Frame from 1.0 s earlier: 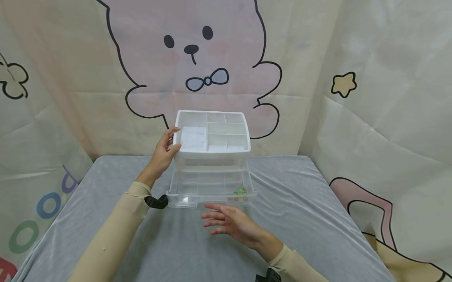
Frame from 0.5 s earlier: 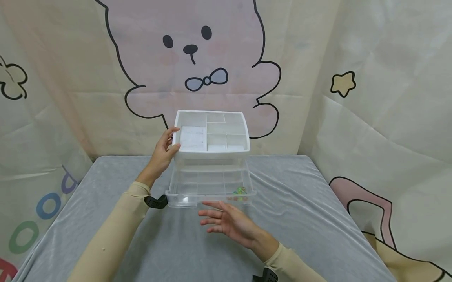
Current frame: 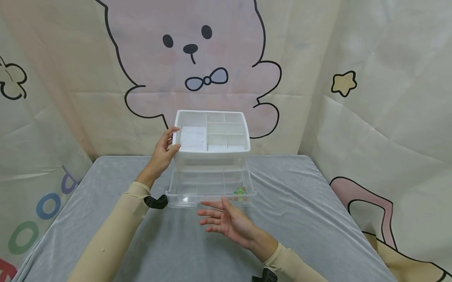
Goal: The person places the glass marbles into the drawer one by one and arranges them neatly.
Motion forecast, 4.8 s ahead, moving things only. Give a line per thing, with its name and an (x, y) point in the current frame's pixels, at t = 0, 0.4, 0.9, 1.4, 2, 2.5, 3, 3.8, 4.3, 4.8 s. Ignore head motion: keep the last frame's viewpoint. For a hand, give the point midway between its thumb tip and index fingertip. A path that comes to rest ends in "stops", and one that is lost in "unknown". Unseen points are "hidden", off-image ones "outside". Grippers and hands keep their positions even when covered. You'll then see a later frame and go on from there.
clear plastic drawer: (211, 183) (211, 182) (211, 180) (211, 178) (211, 176) (211, 174) (211, 172) (211, 168) (211, 166) (211, 164)
right hand: (214, 201) (213, 199) (215, 195) (215, 193) (216, 189) (215, 185) (214, 181) (214, 175) (214, 169) (214, 166)

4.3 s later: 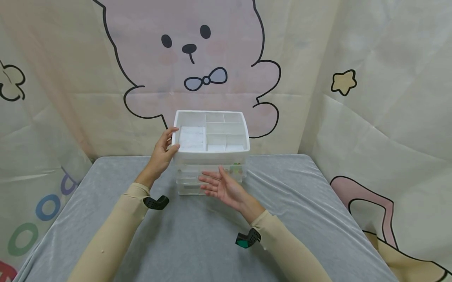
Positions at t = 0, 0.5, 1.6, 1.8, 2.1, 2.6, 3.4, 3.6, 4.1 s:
left hand: (181, 136) (181, 136) (181, 136) (180, 135) (181, 136) (181, 136) (178, 135) (176, 136) (171, 143)
right hand: (213, 169) (214, 166) (213, 163) (213, 163) (213, 163) (214, 164) (216, 165) (218, 167) (224, 170)

